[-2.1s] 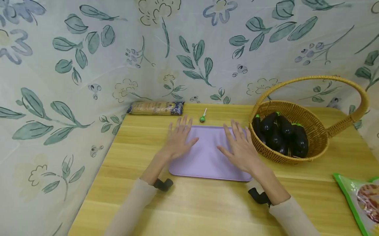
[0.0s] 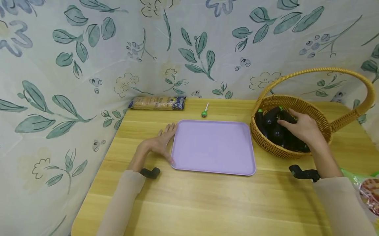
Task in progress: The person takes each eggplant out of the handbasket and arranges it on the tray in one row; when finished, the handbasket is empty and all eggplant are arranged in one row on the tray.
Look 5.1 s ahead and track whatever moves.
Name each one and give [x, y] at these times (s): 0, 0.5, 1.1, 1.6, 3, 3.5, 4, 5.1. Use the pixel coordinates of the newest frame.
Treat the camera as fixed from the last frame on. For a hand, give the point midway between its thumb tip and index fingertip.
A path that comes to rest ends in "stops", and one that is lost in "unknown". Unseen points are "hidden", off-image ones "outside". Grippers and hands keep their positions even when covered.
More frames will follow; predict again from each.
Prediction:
dark purple eggplant: [287, 118] [287, 118] [287, 117] [295, 117] [266, 125] [218, 132] [197, 137] [187, 142]
right hand: [290, 114] [291, 116] [292, 116] [301, 117] [281, 133] [225, 135] [201, 140] [188, 145]

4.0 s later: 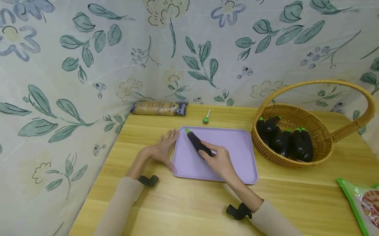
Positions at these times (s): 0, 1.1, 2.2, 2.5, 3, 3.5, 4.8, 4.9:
dark purple eggplant: [198, 144] [188, 148] [182, 148] stops
right hand: [203, 147] [190, 152] [184, 150] [183, 150] [183, 150] [193, 145] [282, 130] [282, 130]

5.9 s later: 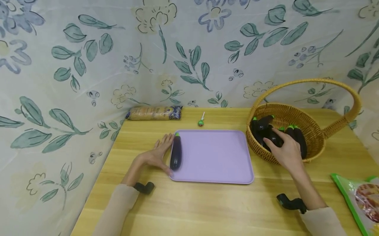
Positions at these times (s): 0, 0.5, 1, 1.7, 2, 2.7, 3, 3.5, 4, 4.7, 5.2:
dark purple eggplant: [274, 138] [278, 139] [282, 142] [286, 138] [284, 137] [246, 139] [223, 143] [195, 148] [192, 150] [188, 151] [186, 151]
right hand: [272, 133] [279, 135] [288, 141] [298, 142] [298, 142] [259, 147] [232, 149] [202, 152] [197, 155] [191, 152] [190, 152]

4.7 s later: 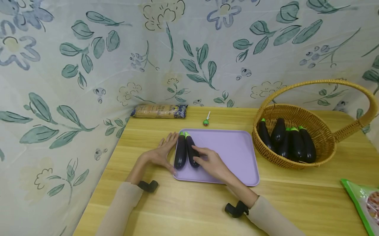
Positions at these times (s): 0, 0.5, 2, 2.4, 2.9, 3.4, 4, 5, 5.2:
right hand: [196, 152] [195, 152] [216, 140] [253, 124] [284, 118] [286, 119] [285, 120] [282, 123] [282, 124]

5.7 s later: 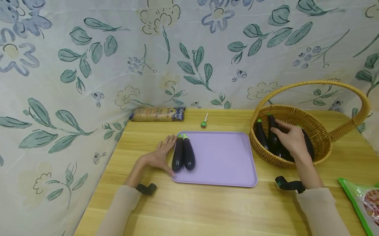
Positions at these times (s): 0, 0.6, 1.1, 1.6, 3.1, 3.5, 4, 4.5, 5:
dark purple eggplant: [274, 132] [276, 130] [274, 141] [237, 154] [196, 150] stops
right hand: [278, 123] [282, 122] [282, 136] [243, 147] [198, 145] stops

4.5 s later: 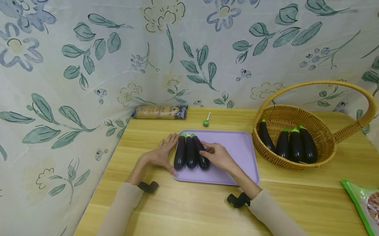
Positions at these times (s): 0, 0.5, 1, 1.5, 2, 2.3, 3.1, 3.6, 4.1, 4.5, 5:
dark purple eggplant: [265, 136] [265, 136] [265, 136] [265, 136] [265, 136] [265, 136] [267, 134] [267, 134] [267, 134] [267, 133] [278, 131]
right hand: [203, 147] [204, 146] [217, 142] [248, 135] [274, 127] [275, 127] [270, 128] [271, 129] [270, 130] [270, 129] [280, 124]

